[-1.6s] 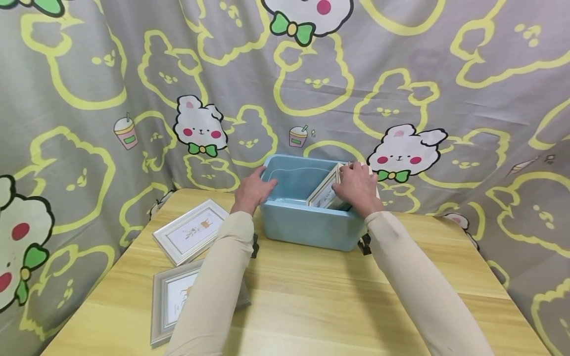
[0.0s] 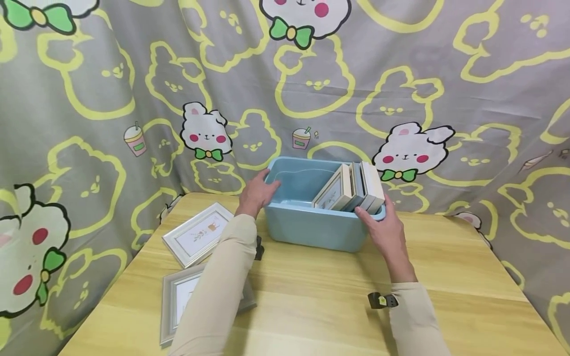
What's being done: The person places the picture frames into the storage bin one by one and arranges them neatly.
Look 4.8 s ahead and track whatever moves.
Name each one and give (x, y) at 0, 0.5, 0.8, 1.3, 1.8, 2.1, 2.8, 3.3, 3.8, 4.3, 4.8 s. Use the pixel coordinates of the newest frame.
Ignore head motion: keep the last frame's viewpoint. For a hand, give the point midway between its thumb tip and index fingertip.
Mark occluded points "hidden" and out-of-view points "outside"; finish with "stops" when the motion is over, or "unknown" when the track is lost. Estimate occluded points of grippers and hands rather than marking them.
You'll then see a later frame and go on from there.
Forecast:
left hand: (273, 173) (268, 175) (264, 185) (261, 208) (259, 259) (258, 268) (250, 293) (249, 298) (238, 303) stops

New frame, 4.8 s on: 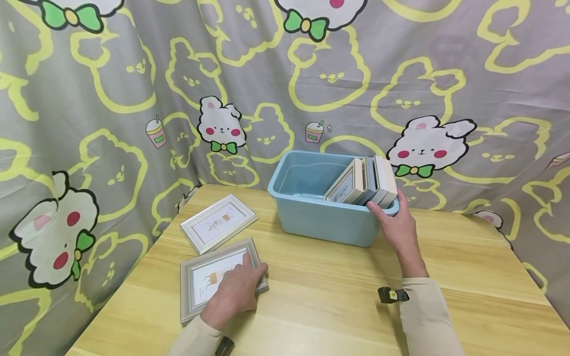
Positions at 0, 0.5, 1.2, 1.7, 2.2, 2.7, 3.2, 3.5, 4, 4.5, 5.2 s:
gray picture frame: (223, 279) (223, 279) (223, 279) (235, 268) (240, 264) (244, 260) (250, 253) (251, 251) (255, 247) (250, 248) (240, 250)
left hand: (253, 291) (256, 289) (258, 288) (264, 277) (268, 274) (267, 270) (266, 263) (266, 262) (261, 262) (252, 262) (243, 258)

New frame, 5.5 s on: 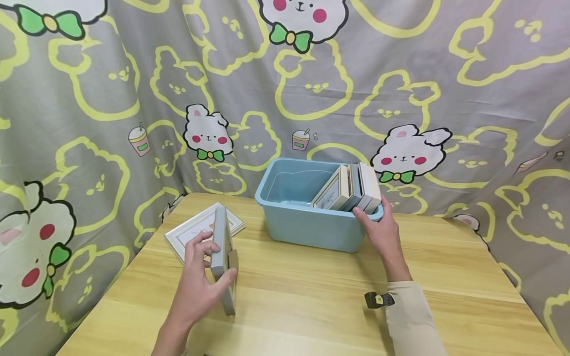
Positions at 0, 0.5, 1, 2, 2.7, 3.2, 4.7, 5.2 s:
gray picture frame: (224, 257) (224, 258) (226, 259) (229, 257) (240, 226) (243, 208) (293, 158) (304, 159)
left hand: (224, 262) (223, 244) (223, 224) (237, 226) (249, 189) (255, 163) (298, 106) (308, 110)

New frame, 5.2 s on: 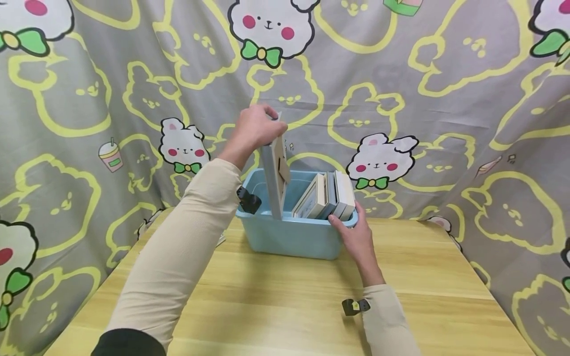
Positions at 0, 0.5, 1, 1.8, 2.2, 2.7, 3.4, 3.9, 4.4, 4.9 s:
gray picture frame: (276, 168) (283, 169) (286, 180) (291, 189) (291, 192) (292, 196) (295, 200) (300, 200) (303, 201) (299, 197)
left hand: (278, 122) (283, 124) (288, 138) (294, 157) (294, 162) (299, 167) (304, 177) (309, 182) (314, 181) (300, 177)

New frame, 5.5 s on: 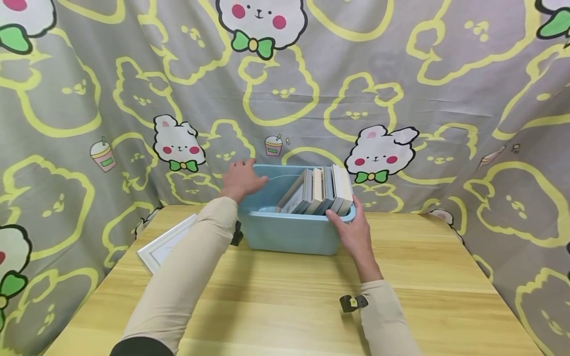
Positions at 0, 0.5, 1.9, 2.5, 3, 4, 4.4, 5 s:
left hand: (260, 168) (235, 170) (210, 227) (209, 239) (205, 240) (204, 236) (203, 232) (198, 226)

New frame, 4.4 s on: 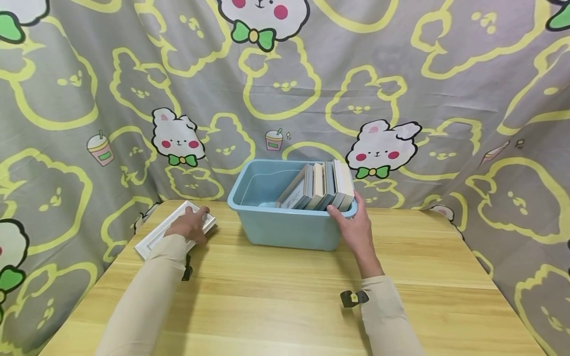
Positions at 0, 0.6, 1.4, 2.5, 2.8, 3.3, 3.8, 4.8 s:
white picture frame: (175, 234) (173, 232) (175, 227) (180, 221) (179, 220) (179, 216) (175, 218) (168, 221)
left hand: (202, 228) (197, 221) (194, 213) (191, 203) (190, 203) (185, 203) (177, 209) (167, 205)

